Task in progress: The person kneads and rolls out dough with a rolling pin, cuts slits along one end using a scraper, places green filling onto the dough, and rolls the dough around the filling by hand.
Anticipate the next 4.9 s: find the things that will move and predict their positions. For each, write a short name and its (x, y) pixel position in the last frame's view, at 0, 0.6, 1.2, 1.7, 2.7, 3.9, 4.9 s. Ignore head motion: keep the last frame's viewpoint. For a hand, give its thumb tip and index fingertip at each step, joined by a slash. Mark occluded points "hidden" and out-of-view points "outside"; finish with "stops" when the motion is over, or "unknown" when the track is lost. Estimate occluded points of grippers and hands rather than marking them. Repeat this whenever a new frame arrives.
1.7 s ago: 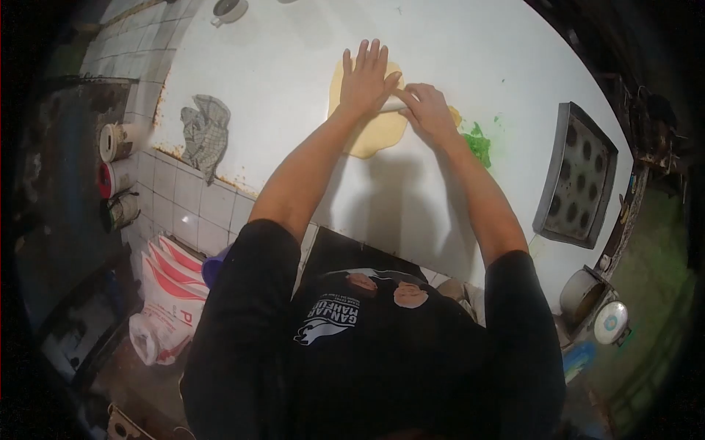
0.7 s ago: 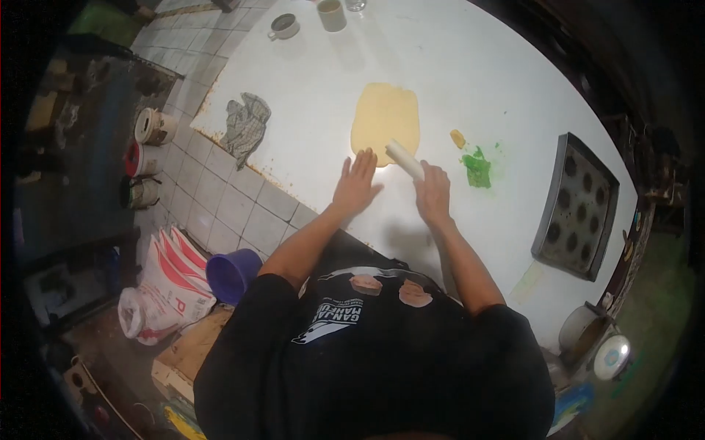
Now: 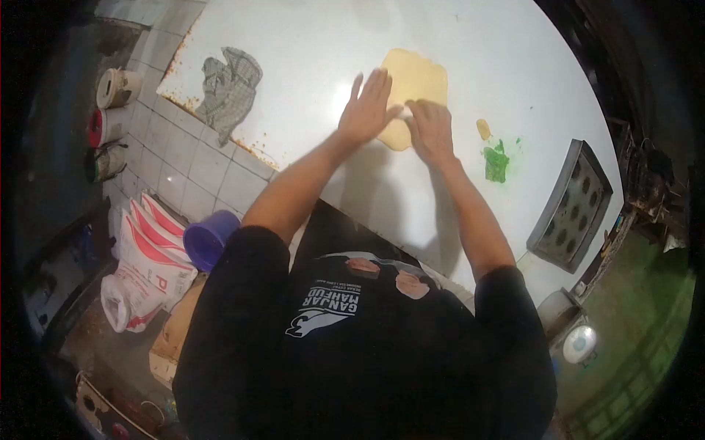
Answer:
white rolling pin: (403, 112) (404, 154) (427, 90) (415, 143) (425, 199) (469, 186) (468, 208)
left hand: (401, 104)/(389, 72) (394, 170)/(390, 131) (425, 80)/(422, 52) (412, 139)/(405, 115) (402, 178)/(404, 144) (392, 183)/(399, 157) (417, 193)/(436, 173)
right hand: (410, 121)/(410, 101) (416, 164)/(420, 145) (431, 101)/(436, 84) (420, 156)/(423, 137) (435, 211)/(443, 199) (467, 201)/(480, 186) (510, 296)/(510, 292)

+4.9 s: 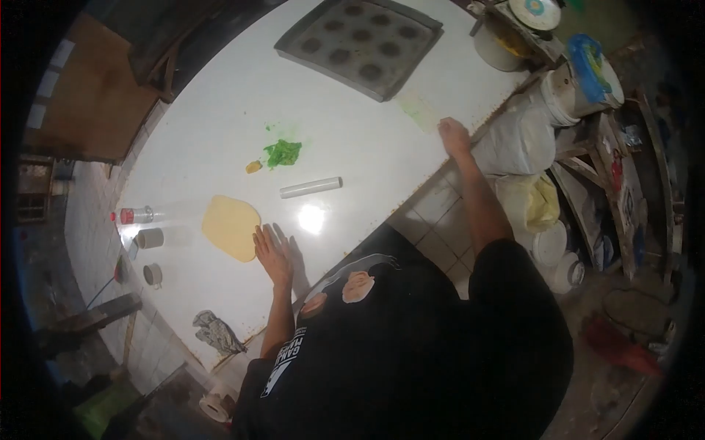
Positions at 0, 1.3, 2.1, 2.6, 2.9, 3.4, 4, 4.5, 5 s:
cream plastic dough scraper: (420, 111) (393, 138) (277, 201) (274, 201) (274, 196) (276, 204) (279, 221) (304, 242) (301, 236)
left hand: (285, 239)/(265, 225) (384, 148)/(381, 148) (263, 213)/(256, 201) (258, 210)/(259, 202) (258, 202)/(259, 194) (264, 211)/(263, 204) (275, 229)/(271, 221) (300, 250)/(291, 250) (223, 315)/(202, 326)
right hand: (442, 122)/(442, 120) (420, 130)/(412, 137) (267, 189)/(280, 190) (281, 150)/(283, 145) (282, 150)/(284, 142) (274, 146)/(275, 139) (291, 141)/(292, 136) (346, 149)/(346, 129) (300, 202)/(291, 187)

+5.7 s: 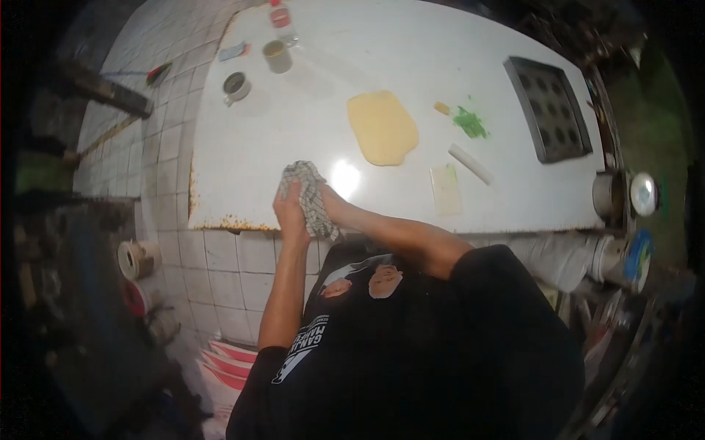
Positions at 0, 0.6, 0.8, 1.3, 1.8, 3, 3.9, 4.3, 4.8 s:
cream plastic dough scraper: (446, 190) (444, 182) (446, 178) (453, 176) (425, 125) (400, 104) (394, 101) (403, 124) (391, 104)
grey checked cloth: (308, 198) (243, 184) (253, 189) stops
left hand: (296, 179)/(298, 171) (279, 172)/(257, 161) (368, 183)/(364, 172) (435, 171)/(433, 168) (395, 125)/(393, 115) (385, 105)/(384, 89) (381, 106)/(380, 90) stops
right hand: (300, 195)/(295, 183) (437, 200)/(454, 189) (440, 198)/(454, 184) (456, 175)/(447, 164) (422, 112)/(426, 104) (399, 96)/(399, 89) (391, 94)/(395, 86) (405, 117)/(408, 111) (390, 96)/(394, 91)

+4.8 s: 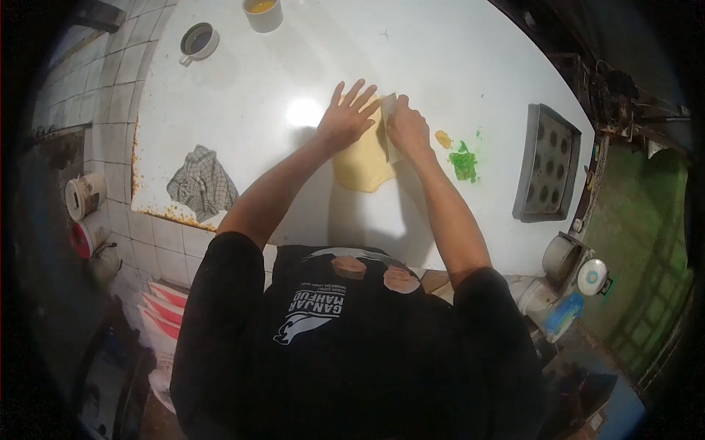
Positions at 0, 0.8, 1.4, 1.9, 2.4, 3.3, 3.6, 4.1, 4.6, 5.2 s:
cream plastic dough scraper: (390, 128) (387, 136) (386, 148) (378, 124) (381, 155) (378, 151) (367, 122) (370, 144) (363, 141) (356, 124)
left hand: (372, 123)/(379, 100) (361, 117)/(367, 95) (363, 116)/(370, 97) (358, 120)/(364, 99) (359, 117)/(364, 96) (351, 119)/(357, 95) (348, 119)/(353, 96) (347, 119)/(350, 93) (343, 118)/(345, 93) (338, 122)/(341, 98)
right hand: (393, 117)/(400, 109) (391, 126)/(400, 118) (387, 137)/(396, 129) (383, 114)/(393, 104) (384, 144)/(394, 136) (381, 141)/(391, 132) (368, 108)/(379, 99) (373, 132)/(384, 125) (364, 129)/(374, 121) (357, 112)/(367, 103)

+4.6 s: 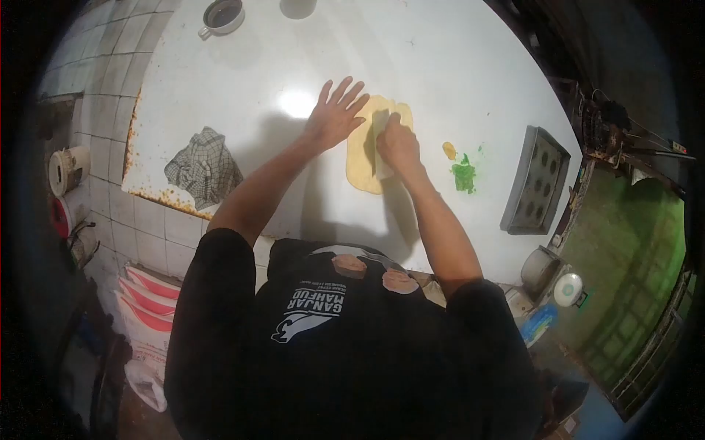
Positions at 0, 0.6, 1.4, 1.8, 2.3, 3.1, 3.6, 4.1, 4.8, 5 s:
cream plastic dough scraper: (380, 144) (375, 127) (370, 137) (370, 138) (366, 160) (285, 178) (272, 165) stops
left hand: (362, 119)/(367, 95) (357, 122)/(362, 99) (351, 120)/(357, 99) (350, 123)/(356, 101) (351, 123)/(355, 103) (272, 179)/(264, 157) (260, 158)/(240, 141) (312, 203)/(294, 185) (324, 198)/(313, 177) (329, 195)/(321, 175)
right hand: (383, 133)/(393, 126) (378, 116)/(388, 108) (372, 126)/(381, 120) (374, 126)/(385, 121) (368, 149)/(381, 140) (317, 214)/(315, 199) (470, 203)/(476, 193) (457, 177)/(459, 168) (488, 186)/(487, 176) (479, 184)/(477, 173)

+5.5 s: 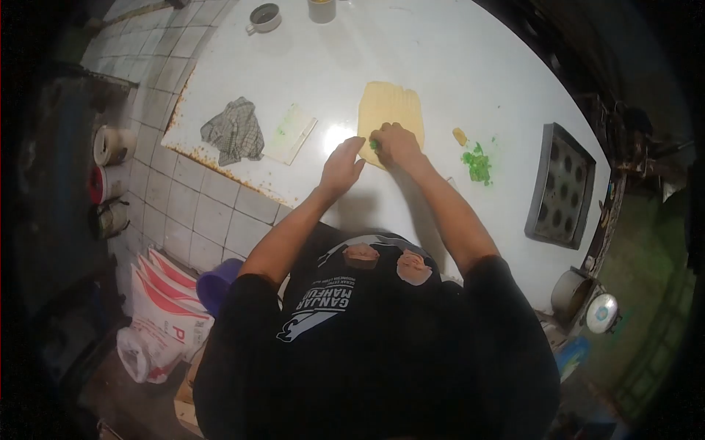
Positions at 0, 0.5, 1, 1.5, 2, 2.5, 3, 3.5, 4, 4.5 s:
green filling: (374, 144) (380, 140) (386, 147) (383, 147) (383, 147) (389, 147) (394, 147) stops
left hand: (362, 160)/(362, 139) (375, 145)/(375, 131) (380, 150)/(380, 132) (375, 156)/(375, 134) (366, 159)/(366, 138) (383, 155)/(386, 135) (354, 153)/(355, 134) (361, 159)/(363, 140) (348, 163)/(347, 144) (389, 144)/(396, 129)
right hand: (378, 148)/(373, 136) (387, 144)/(386, 133) (422, 152)/(422, 142) (474, 175)/(484, 170) (425, 149)/(429, 139) (404, 151)/(401, 143) (492, 164)/(494, 160) (465, 158)/(469, 155) (424, 139)/(421, 124) (409, 157)/(407, 136)

